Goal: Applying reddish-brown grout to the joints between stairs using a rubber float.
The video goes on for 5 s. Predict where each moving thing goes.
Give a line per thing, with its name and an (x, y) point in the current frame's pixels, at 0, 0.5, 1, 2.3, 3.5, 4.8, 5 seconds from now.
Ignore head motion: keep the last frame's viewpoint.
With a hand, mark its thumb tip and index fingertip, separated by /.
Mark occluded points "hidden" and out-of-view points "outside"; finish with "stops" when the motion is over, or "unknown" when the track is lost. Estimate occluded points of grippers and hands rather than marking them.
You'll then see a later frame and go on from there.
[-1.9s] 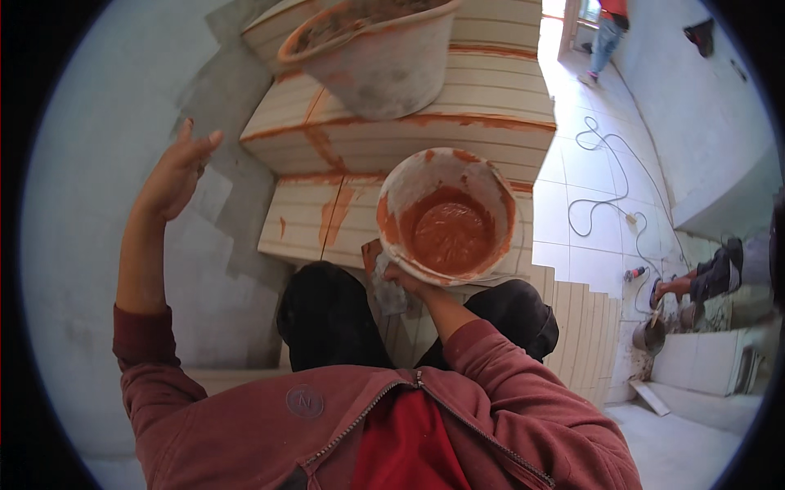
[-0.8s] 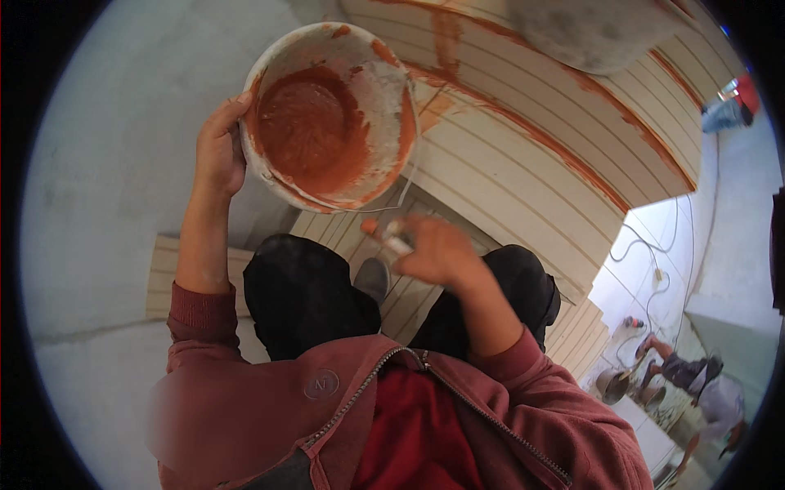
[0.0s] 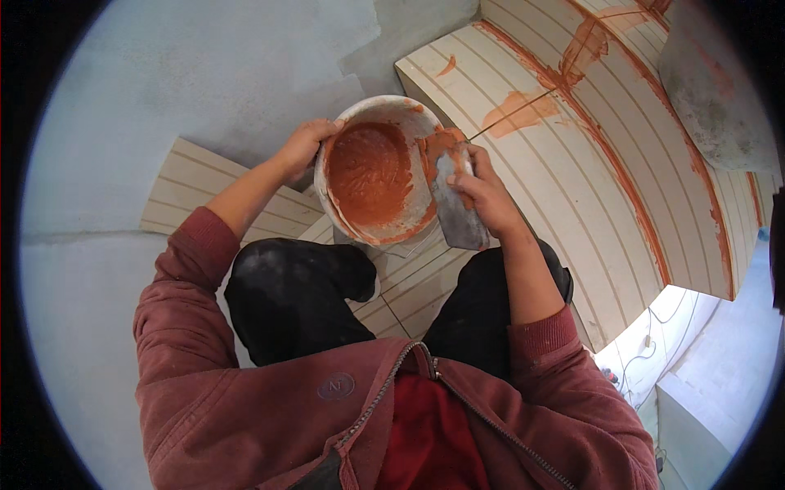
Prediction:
white bucket of reddish-brown grout: (379, 170) (375, 182) (377, 181) (382, 190) stops
grey rubber grout float: (454, 187) (374, 191) (381, 210) (566, 106) (564, 123) (568, 111) (578, 128)
left hand: (339, 126)/(339, 139) (346, 144)/(343, 155) (346, 143)/(342, 155) (344, 160)/(339, 173) (347, 159)/(339, 172) (359, 154)/(349, 167) (357, 156)/(347, 169)
right hand: (450, 173)/(456, 148) (367, 197)/(382, 182) (365, 199)/(373, 203) (575, 121)/(564, 83) (560, 124)/(564, 89) (561, 120)/(567, 87) (566, 129)/(565, 101)

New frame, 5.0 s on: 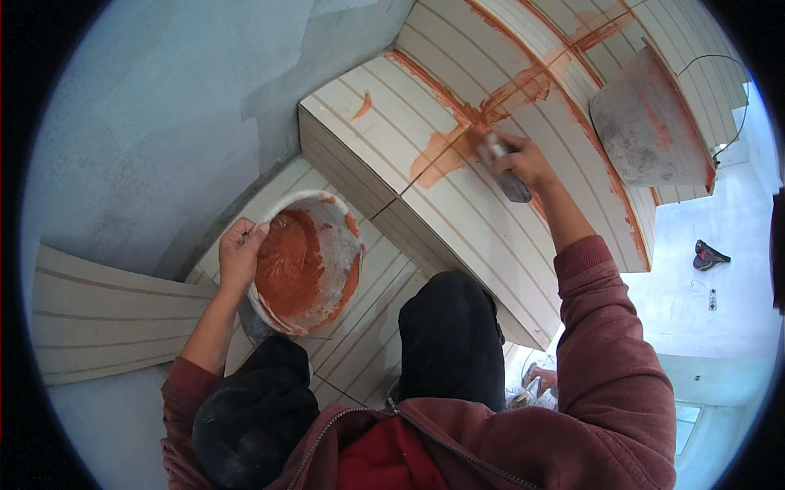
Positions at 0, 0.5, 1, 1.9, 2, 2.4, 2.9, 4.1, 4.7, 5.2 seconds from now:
white bucket of reddish-brown grout: (305, 262) (309, 262) (311, 266) (311, 262) (312, 264) (311, 261) (313, 260) (309, 241) (291, 233) (269, 223)
grey rubber grout float: (500, 164) (486, 139) (483, 141) (459, 175) (476, 157) (452, 164) (430, 210) (500, 250) (485, 224) (482, 230)
left hand: (263, 224)/(254, 243) (270, 224)/(258, 241) (279, 230)/(265, 246) (277, 221)/(266, 238) (280, 223)/(267, 239) (279, 220)/(266, 237) (280, 221)/(268, 237) (278, 114)/(279, 125) (371, 5)/(364, 16) (210, 126)/(209, 139)
right hand: (492, 167)/(484, 137) (489, 161)/(486, 125) (487, 155)/(489, 123) (457, 179)/(455, 142) (465, 169)/(467, 137) (453, 179)/(450, 144) (448, 214)/(422, 179) (513, 244)/(501, 235) (497, 222)/(493, 204) (491, 226)/(486, 215)

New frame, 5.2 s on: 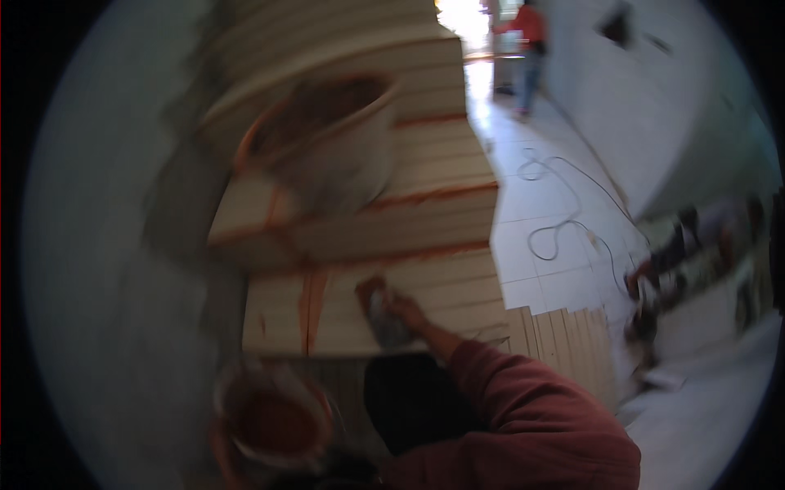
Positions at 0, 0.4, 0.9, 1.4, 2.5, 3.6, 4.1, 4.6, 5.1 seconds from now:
white bucket of reddish-brown grout: (272, 414) (238, 408) (240, 413) (242, 422) (241, 432) (256, 426) (268, 387) hidden hidden
grey rubber grout float: (384, 311) (296, 397) (272, 423) (275, 364) (325, 333) (360, 366) (434, 316) (484, 184) (422, 312)
left hand: (215, 400)/(220, 403) (215, 437)/(202, 423) (221, 442)/(201, 424) (221, 440)/(210, 431) (219, 441)/(213, 434) (219, 448)/(222, 439) (164, 358)/(167, 349) (149, 288)/(156, 278) (142, 290)/(149, 279)
right hand: (381, 306)/(381, 297) (295, 391)/(284, 377) (249, 427)/(257, 417) (269, 360)/(267, 362) (337, 326)/(309, 327) (360, 355)/(347, 358) (442, 305)/(425, 304) (518, 200)/(483, 168) (432, 299)/(414, 297)

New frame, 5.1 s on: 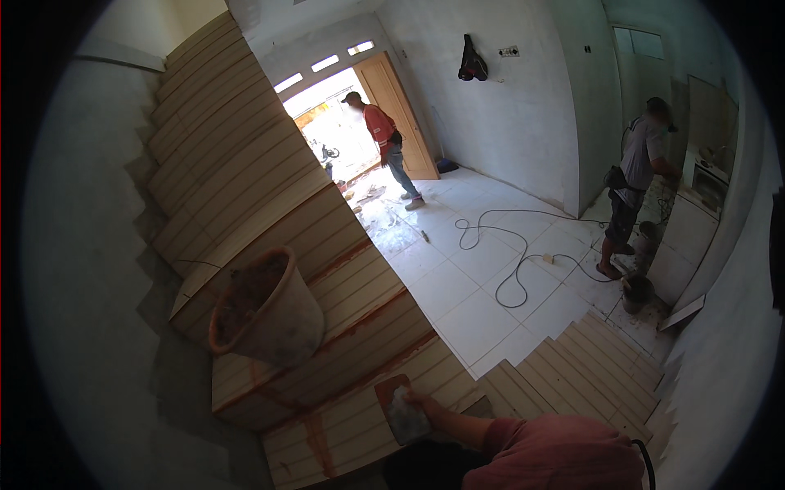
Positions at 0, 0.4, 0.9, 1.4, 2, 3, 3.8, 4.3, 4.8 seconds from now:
grey rubber grout float: (404, 409) (412, 412) (408, 413) (396, 424) (339, 450) (333, 436) (345, 466) (333, 431) (328, 428)
left hand: (172, 448)/(175, 441) (170, 448)/(173, 440) (153, 414)/(158, 407) outside outside outside outside outside outside
right hand: (405, 396)/(392, 401) (413, 399)/(402, 404) (409, 400)/(399, 407) (394, 410)/(386, 419) (352, 452)/(327, 442) (340, 443)/(318, 432) (352, 457)/(329, 465) (339, 442)/(321, 433) (328, 440)/(320, 426)

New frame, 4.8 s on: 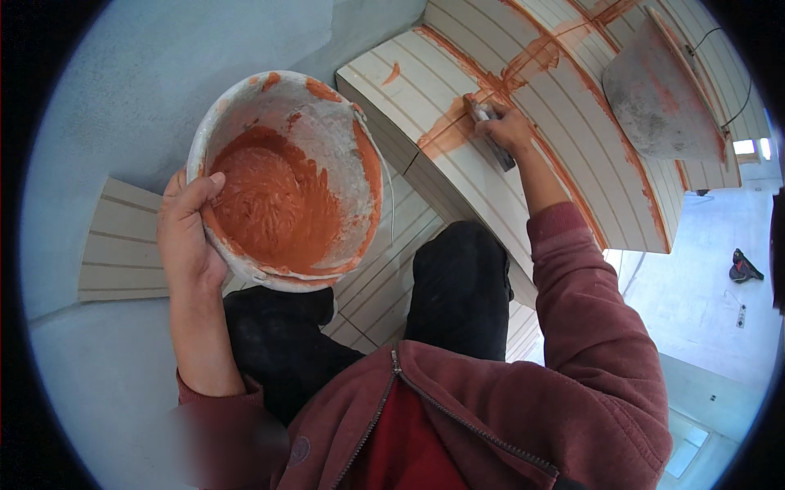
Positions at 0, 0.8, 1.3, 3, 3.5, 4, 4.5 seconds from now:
white bucket of reddish-brown grout: (285, 180) (290, 177) (287, 174) (416, 232) (499, 129) (529, 119) (540, 144)
grey rubber grout float: (489, 129) (496, 122) (454, 192) (509, 211) (530, 218) (534, 206) (495, 317)
left hand: (217, 177)/(214, 169) (219, 175)/(216, 166) (217, 169)/(214, 158) (437, 202)/(458, 217) (451, 61)/(472, 66) (491, 70)/(496, 66) (519, 102)/(533, 83)
right hand: (475, 132)/(483, 113) (482, 127)/(486, 112) (475, 175)/(447, 170) (527, 211)/(519, 208) (521, 215)/(509, 218) (546, 210)/(541, 210) (501, 325)/(504, 329)

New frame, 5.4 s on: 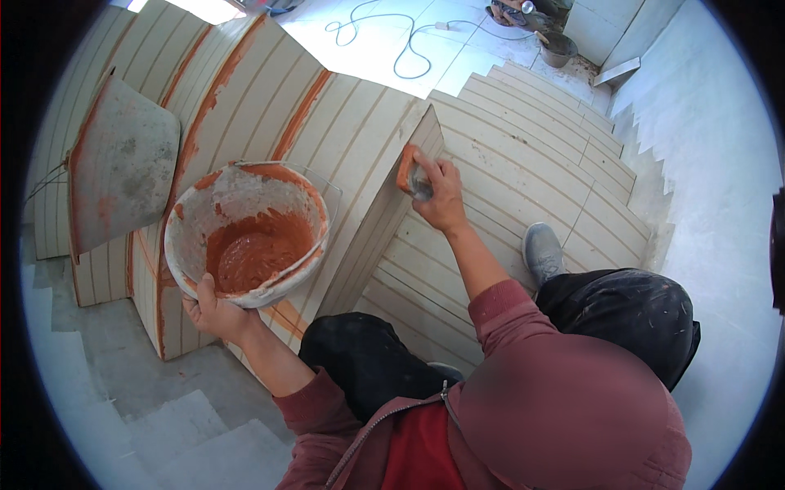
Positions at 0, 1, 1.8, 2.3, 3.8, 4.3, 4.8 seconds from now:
grey rubber grout float: (415, 175) (410, 162) (440, 177) (439, 148) (431, 156) (442, 161) (436, 146)
right hand: (421, 197)/(419, 153) (418, 187)/(423, 143) (432, 189)/(440, 151) (434, 154)/(443, 113) (434, 183)/(434, 136) (441, 177)/(443, 134) (439, 159)/(440, 127)

